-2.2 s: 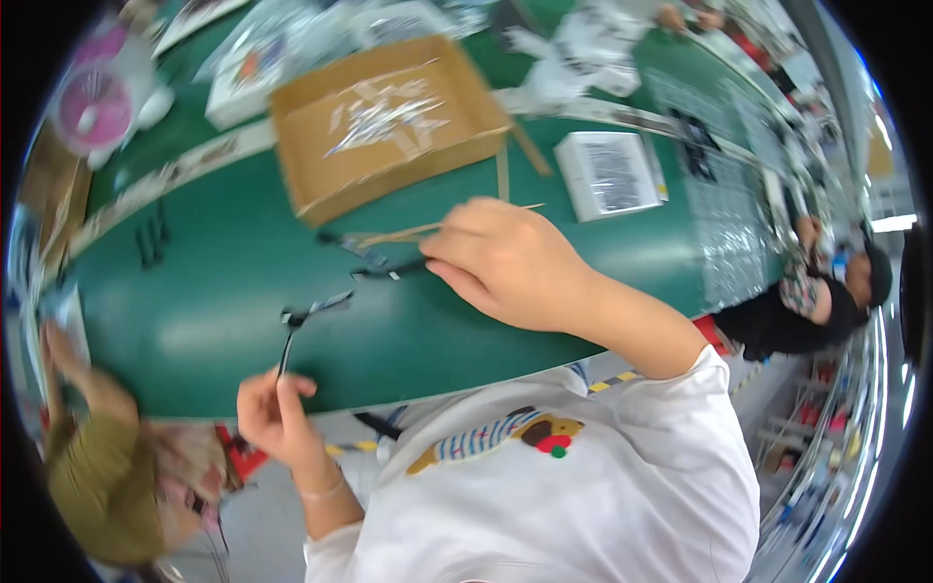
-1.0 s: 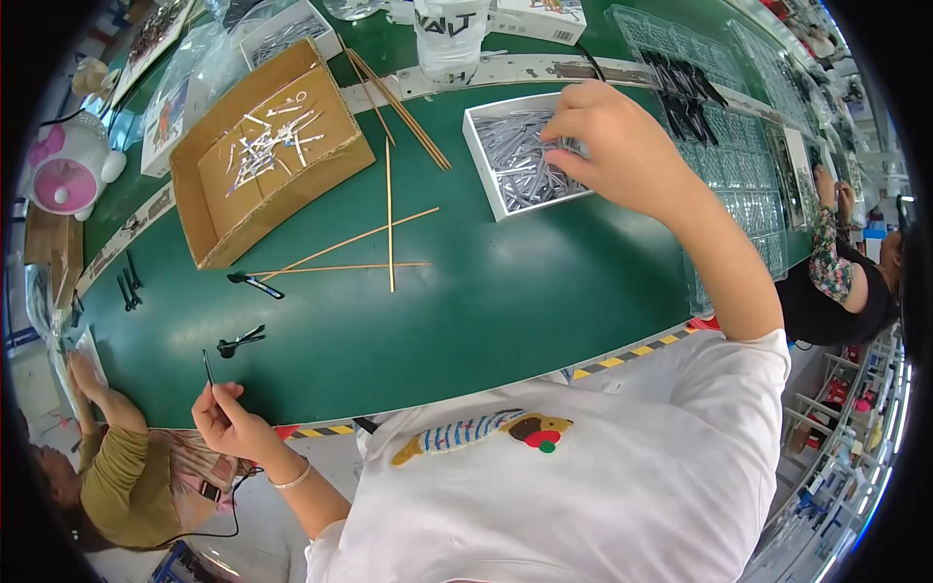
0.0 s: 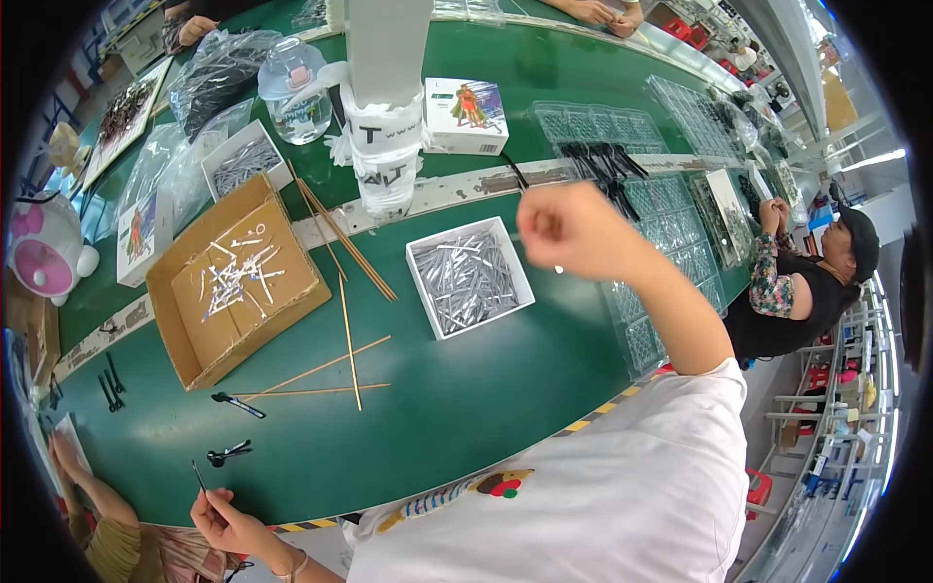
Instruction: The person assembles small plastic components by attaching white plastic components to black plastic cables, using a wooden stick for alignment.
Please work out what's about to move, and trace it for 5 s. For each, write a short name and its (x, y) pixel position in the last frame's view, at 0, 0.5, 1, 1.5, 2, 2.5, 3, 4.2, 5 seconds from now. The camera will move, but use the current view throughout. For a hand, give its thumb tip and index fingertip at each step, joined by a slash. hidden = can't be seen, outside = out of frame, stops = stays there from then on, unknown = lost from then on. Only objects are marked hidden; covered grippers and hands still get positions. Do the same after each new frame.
black plastic arm with round end: (201, 484) (202, 484) (199, 488) (196, 488) (196, 486) (202, 482) (206, 488) (325, 463) (325, 463)
small gray plastic strip: (516, 236) (574, 66) hidden hidden hidden hidden hidden hidden hidden
black plastic arm with gray insert: hidden hidden (579, 52) (555, 102) (538, 144) (549, 319) (532, 357) (265, 428) (268, 445)
left hand: (208, 491)/(208, 486) (207, 493)/(207, 490) (205, 495)/(206, 493) (203, 496)/(204, 492) (203, 492)/(204, 489) (206, 490)/(207, 488) (212, 498)/(213, 495) (270, 429)/(261, 417) (277, 455)/(276, 439)
right hand: (540, 236)/(543, 229) (582, 69)/(583, 74) (581, 53)/(585, 62) (560, 97)/(567, 96) (552, 163)/(558, 157) (547, 318)/(549, 311) (524, 358)/(520, 352) (307, 429)/(264, 416) (301, 429)/(269, 426)

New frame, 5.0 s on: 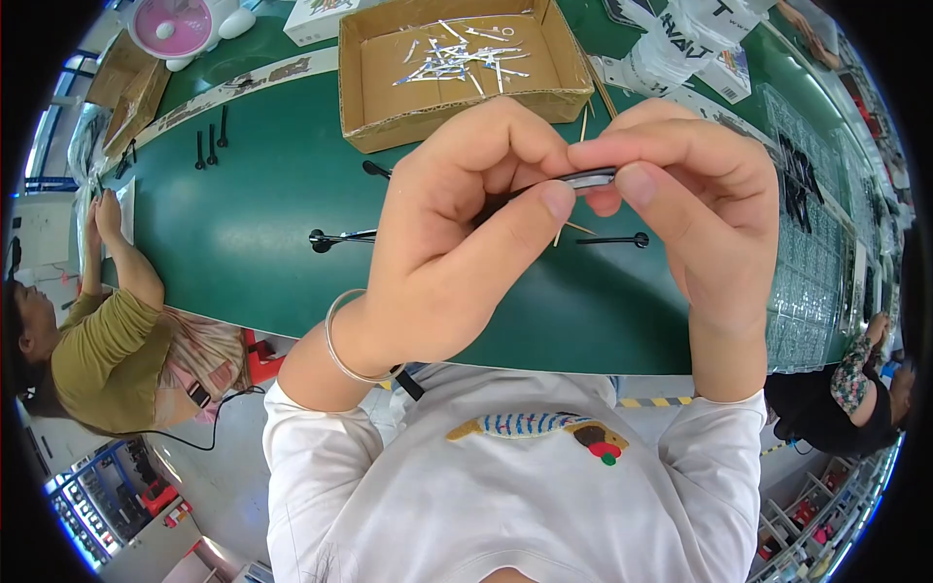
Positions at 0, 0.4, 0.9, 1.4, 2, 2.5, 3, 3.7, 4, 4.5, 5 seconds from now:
black plastic arm with gray insert: (551, 184) (535, 195) (524, 198) (523, 199) (517, 200) (512, 199) (513, 194) (521, 186) (565, 172) (553, 170) (555, 169)
left hand: (568, 198)/(566, 181) (577, 213)/(545, 196) (571, 209)/(536, 204) (566, 204)/(538, 203) (556, 208)/(530, 208) (549, 204)/(521, 207) (551, 194)/(526, 195) (545, 191)/(544, 178) (550, 183)/(553, 159) (535, 188)/(532, 164) (524, 192)/(523, 166)
right hand: (631, 178)/(585, 153) (622, 188)/(574, 160) (619, 190)/(575, 165) (617, 186)/(575, 162) (615, 188)/(575, 160) (601, 195)/(564, 158) (588, 191)/(556, 156) (594, 193)/(571, 161) (596, 190)/(580, 151) (582, 180)/(579, 164) (569, 185)/(574, 173)

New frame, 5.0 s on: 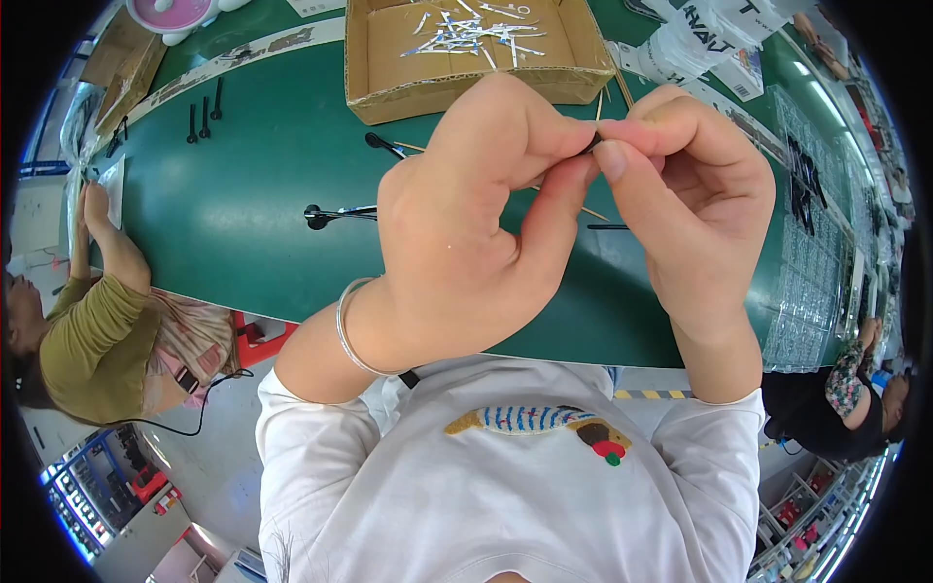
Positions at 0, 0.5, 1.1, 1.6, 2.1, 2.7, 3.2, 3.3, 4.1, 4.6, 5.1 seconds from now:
black plastic arm with gray insert: (590, 144) (591, 143) (594, 140) (590, 141) (594, 148) (562, 108) (562, 110) (559, 112) (585, 121) (626, 221) (622, 230)
thin wooden stick: (593, 213) (593, 213) (593, 213) (593, 213) (593, 213) (593, 213) (593, 213) (593, 213) (745, 142) (813, 225) (805, 304)
left hand: (553, 167)/(558, 137) (554, 165)/(558, 142) (581, 159)/(579, 132) (557, 167)/(561, 129) (555, 173)/(563, 149) (554, 121)/(561, 104) (551, 119)/(562, 91) (552, 123)/(562, 95) (573, 142)/(568, 106) (612, 227)/(607, 201) (599, 224)/(630, 209)
right hand: (603, 162)/(612, 149) (602, 159)/(607, 155) (611, 155)/(619, 148) (603, 159)/(609, 142) (601, 168)/(608, 160) (606, 158)/(606, 152) (571, 202)/(571, 201) (573, 201)/(572, 200) (726, 138)/(717, 130) (807, 232)/(785, 198) (735, 294)/(754, 259)

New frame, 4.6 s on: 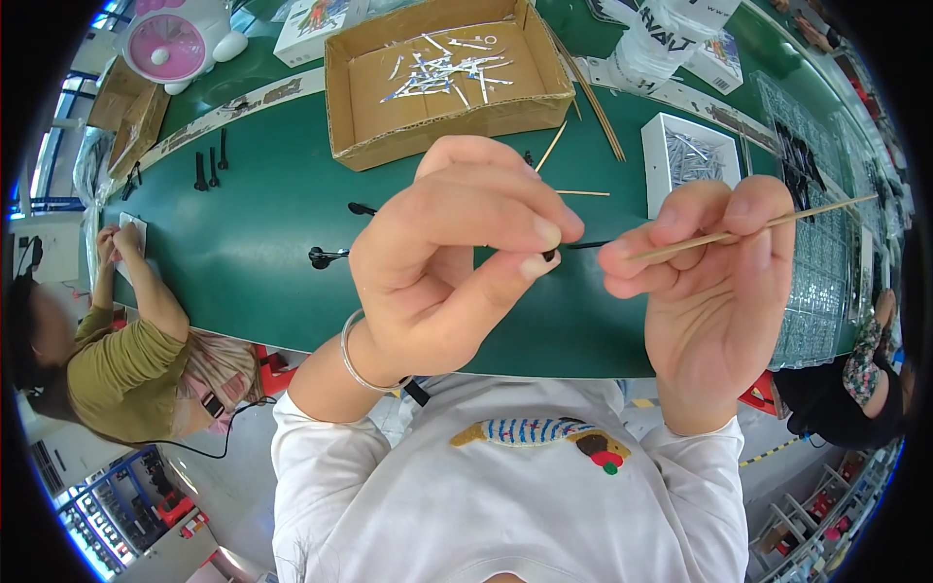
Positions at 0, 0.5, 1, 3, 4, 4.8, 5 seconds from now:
black plastic arm with gray insert: (550, 254) (555, 260) (560, 249) (564, 208) (575, 212) (569, 212) (564, 210)
thin wooden stick: (758, 226) (746, 315) (739, 323) (696, 135) (735, 153) (721, 156) (715, 153)
left hand: (540, 260)/(524, 239) (539, 254)/(551, 242) (539, 247)/(539, 234) (536, 220)/(542, 215) (541, 227)/(552, 214) (536, 236)/(549, 213) (532, 234)/(546, 211)
right hand: (760, 232)/(730, 200) (666, 311)/(684, 274) (653, 306)/(674, 274) (570, 223)/(578, 214) (577, 226)/(586, 222) (574, 223)/(587, 214) (570, 221)/(583, 216)

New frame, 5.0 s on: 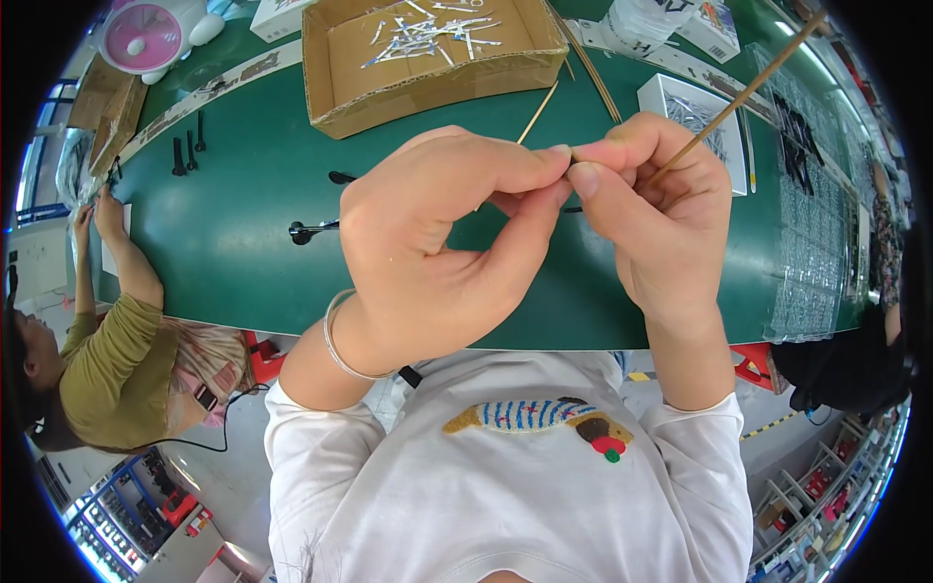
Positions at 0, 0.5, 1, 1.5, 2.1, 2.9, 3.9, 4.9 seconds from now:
black plastic arm with gray insert: (570, 163) (577, 168) (576, 165) (574, 175) (518, 192) (591, 212) (589, 221) (588, 196)
thin wooden stick: (733, 105) (750, 126) (766, 128) (771, 95) (734, 138) (759, 241) (768, 271) (778, 213)
left hand: (533, 191)/(550, 163) (530, 187)/(554, 167) (530, 186)/(553, 174) (544, 194)/(554, 186) (554, 189)/(549, 170) (570, 220)/(570, 193) (545, 219)/(569, 202) (551, 193)/(567, 177)
right hand: (577, 175)/(592, 169) (584, 180)/(597, 170) (579, 177)/(596, 181) (584, 182)/(598, 188) (732, 123)/(651, 160) (681, 238)/(693, 194) (672, 244)/(678, 216) (645, 196)/(655, 168)

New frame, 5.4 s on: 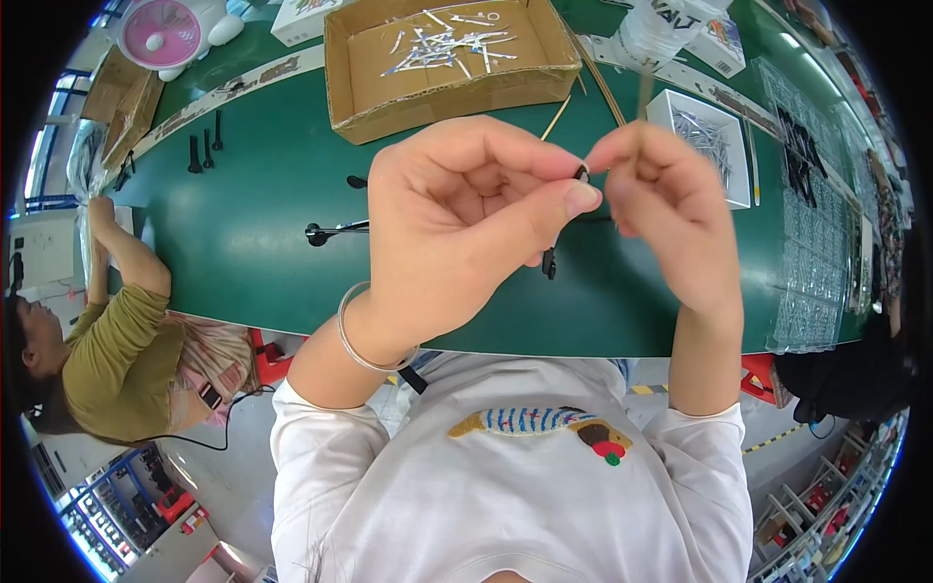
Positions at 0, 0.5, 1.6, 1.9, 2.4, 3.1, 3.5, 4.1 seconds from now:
black plastic arm with gray insert: (564, 219) (553, 236) (597, 184) (597, 182) (595, 178) (596, 184) (592, 185) (585, 189)
thin wooden stick: (641, 117) hidden (502, 231) stops
left hand: (567, 193)/(563, 170) (564, 197)/(561, 172) (568, 207)/(580, 178) (573, 207)/(580, 180) (563, 202)/(573, 183) (557, 207)/(571, 192) (559, 208)/(572, 192) (573, 206)/(579, 180)
right hand: (619, 186)/(603, 175) (563, 235)/(567, 220) (610, 190)/(598, 174) (614, 186)/(602, 174) (606, 188)/(596, 171) (601, 197)/(601, 180) (594, 193)/(602, 192) (602, 194)/(602, 189)

